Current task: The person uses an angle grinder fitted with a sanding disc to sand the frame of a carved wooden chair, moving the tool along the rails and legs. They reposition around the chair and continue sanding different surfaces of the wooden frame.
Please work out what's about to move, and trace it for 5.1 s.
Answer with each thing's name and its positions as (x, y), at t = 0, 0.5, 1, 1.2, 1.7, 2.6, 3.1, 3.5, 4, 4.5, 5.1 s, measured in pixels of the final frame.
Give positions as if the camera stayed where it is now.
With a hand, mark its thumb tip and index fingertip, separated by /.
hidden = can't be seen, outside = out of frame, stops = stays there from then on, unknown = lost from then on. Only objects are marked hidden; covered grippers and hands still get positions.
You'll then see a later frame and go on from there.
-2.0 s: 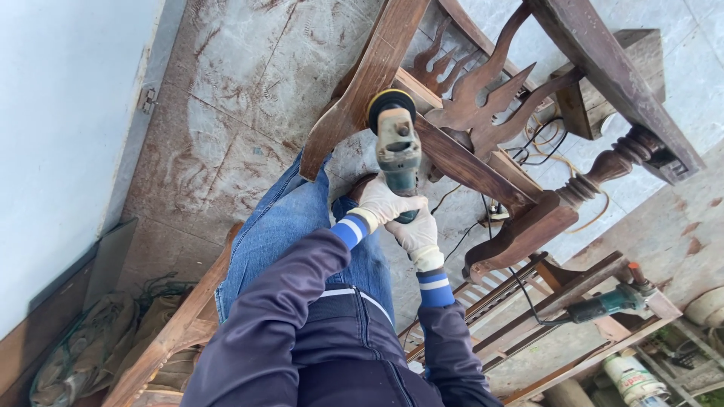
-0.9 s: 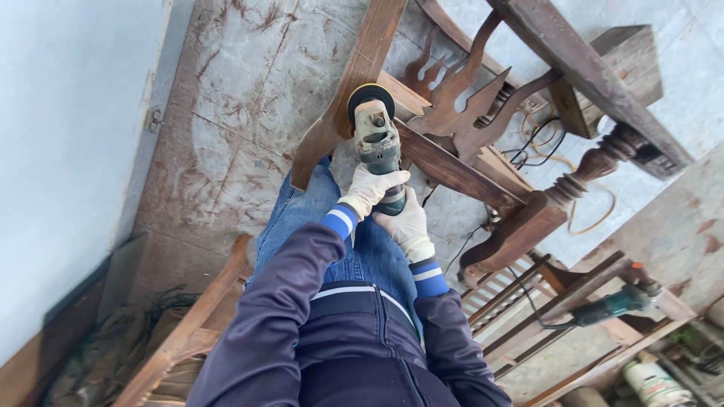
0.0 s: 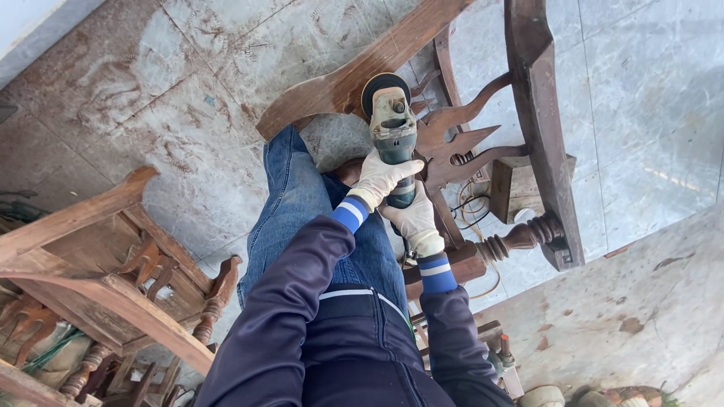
angle grinder with yellow-rimmed sanding disc: (394, 133) (381, 140) (372, 152) (397, 140) (397, 150) (453, 194) (462, 195) (502, 193) (450, 174) (482, 174) (512, 147)
left hand: (419, 164)/(408, 148) (407, 169)/(398, 156) (397, 181)/(389, 165) (418, 174)/(409, 156) (417, 181)/(407, 165) (458, 232)/(446, 202) (469, 233)/(456, 204) (505, 231)/(490, 204) (460, 210)/(448, 193) (493, 212)/(477, 190) (529, 186)/(512, 164)
right hand: (378, 204)/(402, 183) (372, 210)/(393, 191) (364, 220)/(384, 201) (374, 210)/(396, 193) (374, 217)/(396, 200) (401, 237)/(427, 224) (412, 235)/(432, 227) (447, 226)/(466, 222) (419, 226)/(439, 215) (439, 226)/(458, 216) (473, 210)/(494, 198)

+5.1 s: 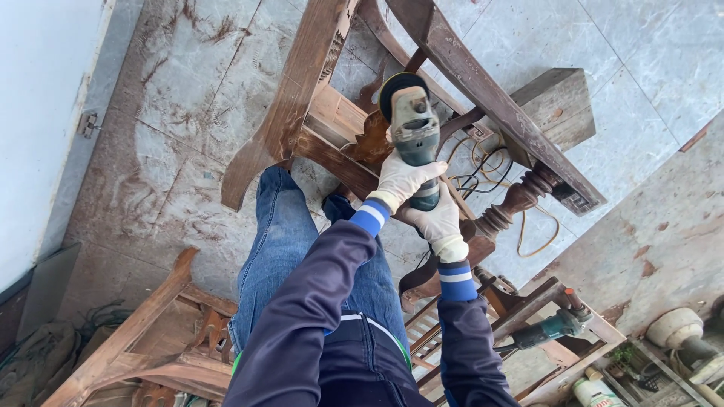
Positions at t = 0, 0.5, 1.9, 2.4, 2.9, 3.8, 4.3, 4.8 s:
angle grinder with yellow-rimmed sanding disc: (415, 132) (376, 158) (450, 167) (399, 181) (433, 176) (443, 177) (403, 199) (402, 199)
left hand: (442, 165)/(427, 146) (408, 184)/(400, 174) (465, 205)/(447, 182) (429, 210)/(416, 195) (454, 210)/(438, 191) (463, 213)/(440, 191) (427, 232)/(413, 214) (424, 234)/(409, 214)
right hand: (403, 208)/(424, 185) (384, 230)/(402, 203) (416, 230)/(434, 214) (397, 247)/(415, 225) (410, 241)/(427, 225) (418, 244)/(437, 229) (392, 263)/(414, 239) (386, 260)/(407, 241)

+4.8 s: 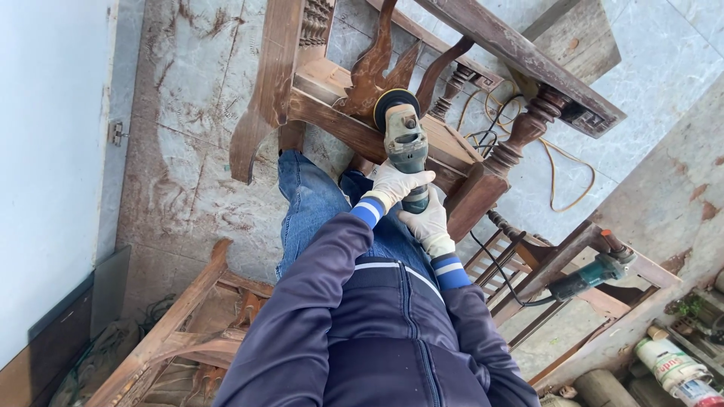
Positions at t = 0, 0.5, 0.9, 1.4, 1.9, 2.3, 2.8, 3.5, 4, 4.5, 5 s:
angle grinder with yellow-rimmed sanding disc: (405, 144) (404, 143) (403, 111) (374, 110) (378, 105) (365, 130) (336, 129) (317, 148) (303, 146) (374, 181) (402, 167)
left hand: (432, 175)/(415, 160) (431, 174)/(416, 161) (430, 143)/(415, 129) (405, 136)/(394, 126) (406, 137)/(394, 126) (394, 157)/(382, 146) (362, 160)/(351, 148) (318, 189)/(315, 166) (308, 185)/(310, 171) (376, 220)/(371, 198) (421, 202)/(410, 187)
right hand: (395, 209)/(417, 189) (394, 209)/(416, 190) (393, 187)/(412, 169) (377, 185)/(396, 163) (372, 181)/(392, 163) (367, 199)/(386, 177) (332, 198)/(355, 176) (268, 199)/(300, 190) (263, 204)/(298, 194) (327, 228)/(355, 219) (386, 229)/(408, 213)

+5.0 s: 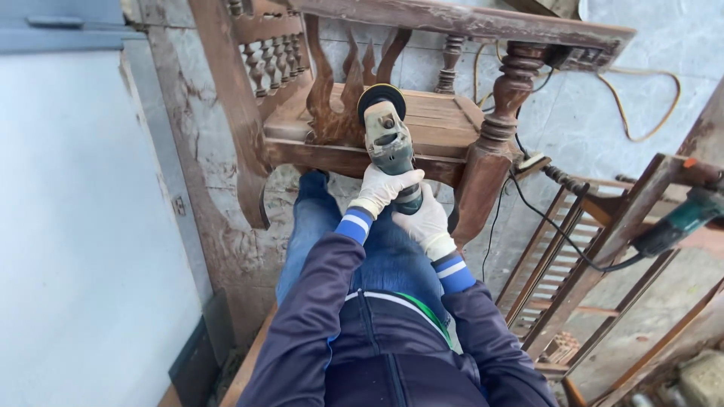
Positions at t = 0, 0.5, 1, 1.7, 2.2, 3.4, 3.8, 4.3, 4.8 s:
angle grinder with yellow-rimmed sanding disc: (389, 145) (421, 125) (440, 123) (457, 67) (404, 98) (387, 68) (358, 97) (375, 109) (422, 107)
left hand: (419, 173)/(407, 161) (455, 148)/(433, 139) (472, 150)/(453, 136) (494, 92)/(476, 86) (447, 107)/(426, 104) (428, 86)/(418, 85) (397, 100)/(387, 95) (415, 116)/(401, 110) (451, 135)/(434, 124)
right hand: (393, 211)/(412, 188) (431, 194)/(447, 167) (441, 192)/(458, 169) (458, 147)/(476, 121) (439, 162)/(447, 127) (412, 144)/(428, 112) (403, 156)/(413, 119) (413, 168)/(420, 132) (422, 178)/(441, 156)

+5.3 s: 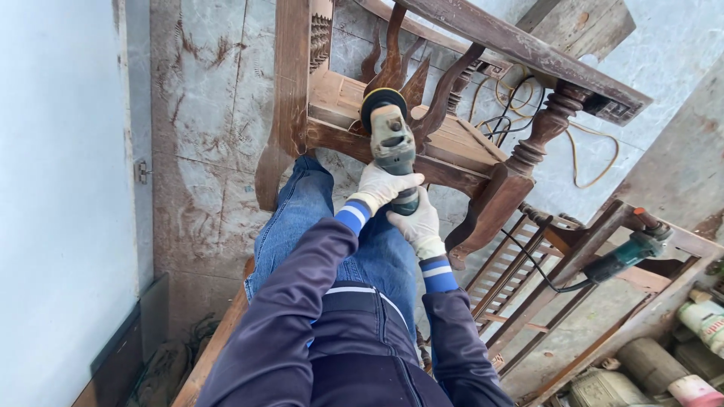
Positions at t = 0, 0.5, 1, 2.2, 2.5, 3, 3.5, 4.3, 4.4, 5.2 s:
angle grinder with yellow-rimmed sanding disc: (393, 146) (458, 115) (443, 150) (438, 148) (435, 154) (436, 152) (450, 139) (471, 124) (477, 120) (452, 141)
left hand: (420, 178)/(405, 165) (487, 148)/(469, 135) (473, 182)/(452, 164) (467, 179)/(443, 163) (461, 186)/(438, 170) (462, 185)/(437, 167) (478, 172)/(455, 154) (495, 163)/(469, 144) (499, 160)/(475, 141) (478, 176)/(457, 158)
right hand: (388, 211)/(409, 188) (444, 187)/(463, 168) (434, 215)/(453, 197) (431, 217)/(449, 198) (427, 222)/(445, 204) (427, 219)/(444, 200) (441, 208)/(458, 188) (453, 198)/(470, 177) (456, 194)/(472, 170) (442, 211)/(458, 192)

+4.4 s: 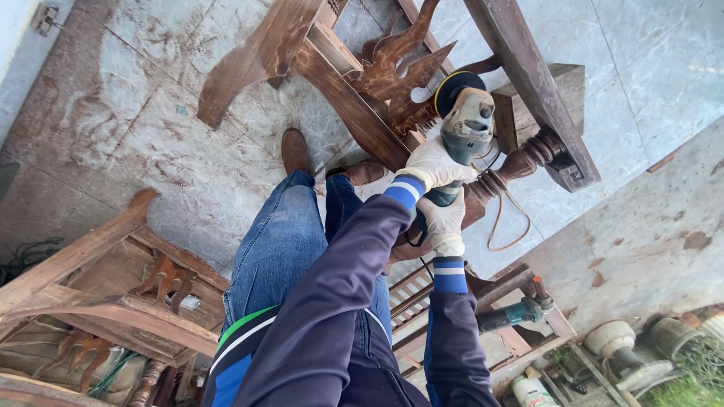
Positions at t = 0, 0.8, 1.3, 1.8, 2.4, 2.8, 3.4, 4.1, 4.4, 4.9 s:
angle grinder with yellow-rimmed sanding disc: (466, 132) (436, 143) (428, 149) (431, 143) (428, 145) (455, 131) (480, 110) (459, 130) (472, 126) (474, 128)
left hand: (473, 177)/(455, 153) (449, 184)/(432, 162) (440, 189)/(422, 164) (444, 184)/(425, 164) (442, 185)/(426, 163) (467, 174)/(453, 157) (493, 155)/(477, 121) (476, 170)/(456, 149) (487, 167)/(467, 145) (485, 170)/(466, 147)
right hand: (419, 194)/(441, 179) (399, 206)/(418, 195) (392, 210)/(413, 198) (394, 207)/(415, 196) (394, 207)/(414, 194) (414, 196)/(435, 185) (435, 179)/(455, 165) (424, 197)/(444, 177) (431, 192)/(451, 174) (428, 190)/(447, 173)

